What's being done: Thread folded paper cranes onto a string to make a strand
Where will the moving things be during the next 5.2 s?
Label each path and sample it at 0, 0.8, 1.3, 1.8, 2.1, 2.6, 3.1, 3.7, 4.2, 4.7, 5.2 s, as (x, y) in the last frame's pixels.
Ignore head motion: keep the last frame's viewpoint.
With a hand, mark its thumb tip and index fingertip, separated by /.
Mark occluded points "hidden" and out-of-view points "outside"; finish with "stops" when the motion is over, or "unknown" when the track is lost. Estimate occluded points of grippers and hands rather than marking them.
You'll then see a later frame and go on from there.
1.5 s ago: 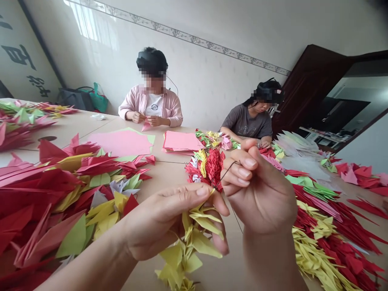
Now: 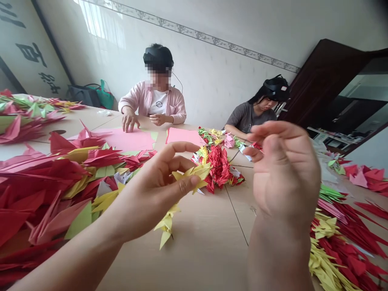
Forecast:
strand of yellow paper cranes on black string: (182, 192) (190, 189) (176, 193) (185, 182) (176, 206) (179, 198) (186, 199) (188, 197) (190, 199) (182, 194) (182, 204)
left hand: (205, 174)/(200, 152) (201, 180)/(201, 140) (197, 168)/(189, 137) (196, 164)/(189, 135) (195, 160)/(191, 140) (195, 163)/(188, 138) (204, 166)/(205, 150) (206, 170)/(202, 166) (209, 179)/(209, 171) (200, 170)/(190, 175) (202, 178)/(194, 180)
right hand: (265, 136)/(267, 128) (208, 162)/(213, 171) (211, 169)/(208, 170) (208, 165)/(207, 167) (197, 180)/(193, 181) (194, 179)/(186, 169) (205, 169)/(208, 174) (214, 164)/(223, 165) (209, 164)/(218, 169) (211, 167)/(210, 172) (235, 146)/(231, 150)

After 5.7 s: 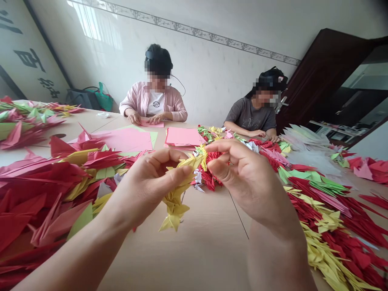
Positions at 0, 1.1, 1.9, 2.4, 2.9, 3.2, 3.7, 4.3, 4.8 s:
strand of yellow paper cranes on black string: (181, 186) (189, 182) (191, 187) (201, 176) (199, 171) (199, 168) (203, 171) (201, 171) (195, 177)
left hand: (196, 164)/(190, 170) (197, 175)/(190, 137) (199, 171)/(193, 174) (196, 169)/(202, 157) (204, 183)/(189, 171) (195, 182)/(186, 172) (204, 180)/(196, 162) (204, 179)/(194, 161) (202, 178)/(187, 171)
right hand: (206, 160)/(204, 151) (197, 163)/(201, 166) (201, 164)/(202, 156) (208, 154)/(207, 161) (209, 152)/(210, 158) (204, 157)/(204, 159) (206, 155)/(210, 162) (212, 155)/(213, 174) (204, 167)/(207, 176)

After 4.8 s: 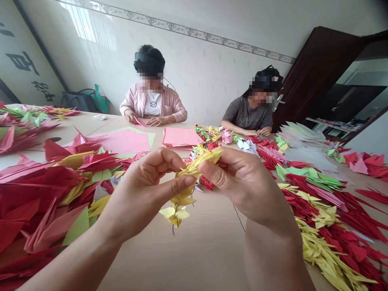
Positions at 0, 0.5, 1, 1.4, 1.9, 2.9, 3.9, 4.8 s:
strand of yellow paper cranes on black string: (189, 178) (194, 172) (199, 164) (206, 155) (203, 163) (197, 163) (200, 166) (195, 171)
left hand: (196, 178)/(182, 171) (193, 176)/(186, 155) (193, 174)/(198, 165) (184, 167)/(184, 159) (196, 183)/(182, 181) (190, 177)/(185, 163) (197, 177)/(191, 163) (195, 175)/(187, 162)
right hand: (197, 167)/(201, 176) (197, 154)/(196, 159) (210, 148)/(208, 151) (207, 149)/(207, 155) (206, 151)/(212, 164) (201, 155)/(204, 162) (198, 160)/(205, 165) (195, 164)/(201, 169)

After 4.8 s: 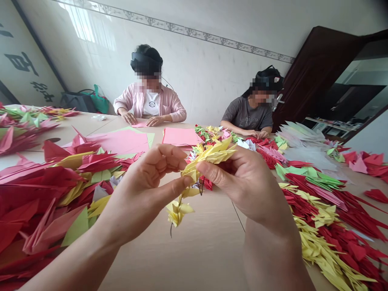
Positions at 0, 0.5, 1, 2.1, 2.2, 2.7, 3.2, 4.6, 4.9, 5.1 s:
strand of yellow paper cranes on black string: (194, 171) (191, 178) (185, 188) (173, 196) (172, 202) (172, 199) (169, 210) (175, 176) (179, 180) (199, 161)
left hand: (193, 175)/(186, 162) (193, 176)/(185, 158) (198, 173)/(198, 153) (192, 178)/(191, 166) (192, 178)/(191, 167) (192, 179)/(190, 169) (193, 182)/(193, 177) (175, 154)/(164, 136) (145, 135)/(168, 134) (193, 185)/(196, 156)
right hand: (194, 164)/(200, 169) (195, 167)/(204, 175) (192, 164)/(207, 180) (229, 137)/(233, 160) (236, 131)/(237, 154) (256, 117)/(249, 140) (276, 114)/(264, 134) (155, 199)/(169, 173) (171, 177)/(181, 163) (194, 164)/(198, 162)

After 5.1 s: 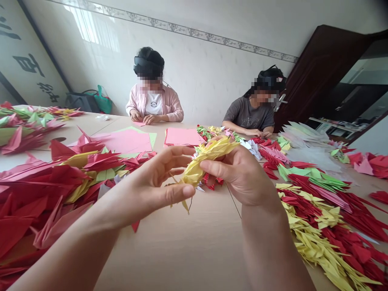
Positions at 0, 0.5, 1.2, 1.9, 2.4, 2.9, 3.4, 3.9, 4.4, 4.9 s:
strand of yellow paper cranes on black string: (203, 160) (213, 157) (209, 163) (222, 152) (223, 152) (228, 153) (229, 152) (228, 153) (226, 152) (225, 153)
left hand: (198, 183)/(199, 155) (196, 171)/(193, 167) (198, 177)/(187, 162) (198, 176)/(193, 166) (196, 177)/(192, 168) (193, 161)/(199, 168) (197, 180)/(199, 176) (195, 170)/(191, 173) (193, 167)/(193, 162) (198, 164)/(195, 160)
right hand: (198, 163)/(201, 161) (204, 155)/(213, 149) (197, 167)/(210, 156) (218, 146)/(231, 144) (217, 147)/(230, 143) (219, 147)/(236, 140) (218, 147)/(234, 142) (218, 149)/(235, 143) (218, 147)/(231, 145) (207, 163)/(223, 149)

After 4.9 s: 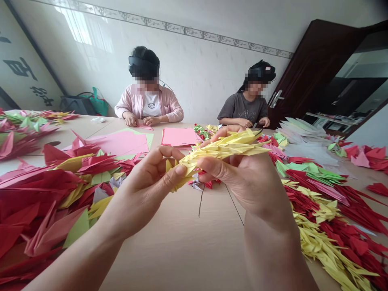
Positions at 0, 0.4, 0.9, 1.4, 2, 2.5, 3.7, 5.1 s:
strand of yellow paper cranes on black string: (215, 152) (215, 150) (213, 151) (213, 151) (219, 149) (220, 148) (220, 151) (235, 147)
left hand: (189, 163)/(186, 160) (189, 168)/(188, 160) (185, 166)/(185, 166) (188, 164)/(180, 154) (187, 173)/(185, 157) (179, 160)/(179, 156) (188, 165)/(185, 167) (189, 173)/(189, 153)
right hand: (196, 162)/(212, 148) (201, 152)/(214, 146) (194, 159)/(210, 148) (188, 164)/(202, 149) (205, 151)/(220, 138) (206, 151)/(220, 141) (198, 161)/(210, 142) (211, 149)/(230, 134)

